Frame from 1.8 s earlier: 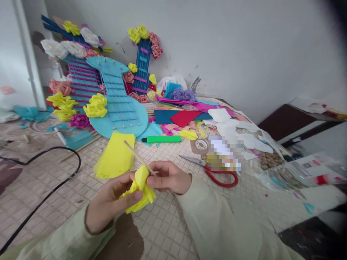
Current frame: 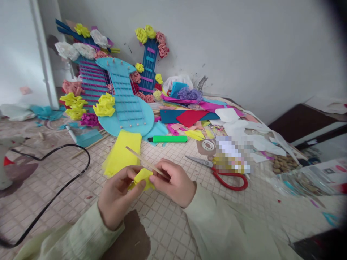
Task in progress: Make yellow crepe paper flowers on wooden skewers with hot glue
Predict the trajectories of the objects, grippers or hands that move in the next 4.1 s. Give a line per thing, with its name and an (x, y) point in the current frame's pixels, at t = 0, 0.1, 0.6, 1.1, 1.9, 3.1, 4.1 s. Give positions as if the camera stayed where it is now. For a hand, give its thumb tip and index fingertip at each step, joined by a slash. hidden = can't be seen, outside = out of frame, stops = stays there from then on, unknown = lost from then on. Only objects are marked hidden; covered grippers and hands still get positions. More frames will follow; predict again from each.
yellow crepe paper flower: (143, 179) (143, 179) (144, 180) (138, 180) (140, 186) (144, 185) (145, 186)
wooden skewer: (147, 162) (146, 163) (145, 165) (145, 169) (143, 172) (145, 176) (144, 176)
left hand: (146, 181)/(138, 184) (146, 181)/(138, 184) (144, 179)/(140, 175) (142, 173)/(136, 170) (145, 174)/(140, 170) (149, 181)/(144, 175) (147, 178)/(142, 174)
right hand: (150, 179)/(155, 181) (150, 179)/(155, 181) (152, 178)/(157, 180) (154, 171)/(154, 176) (160, 174)/(145, 170) (150, 177)/(151, 169) (153, 175)/(151, 166)

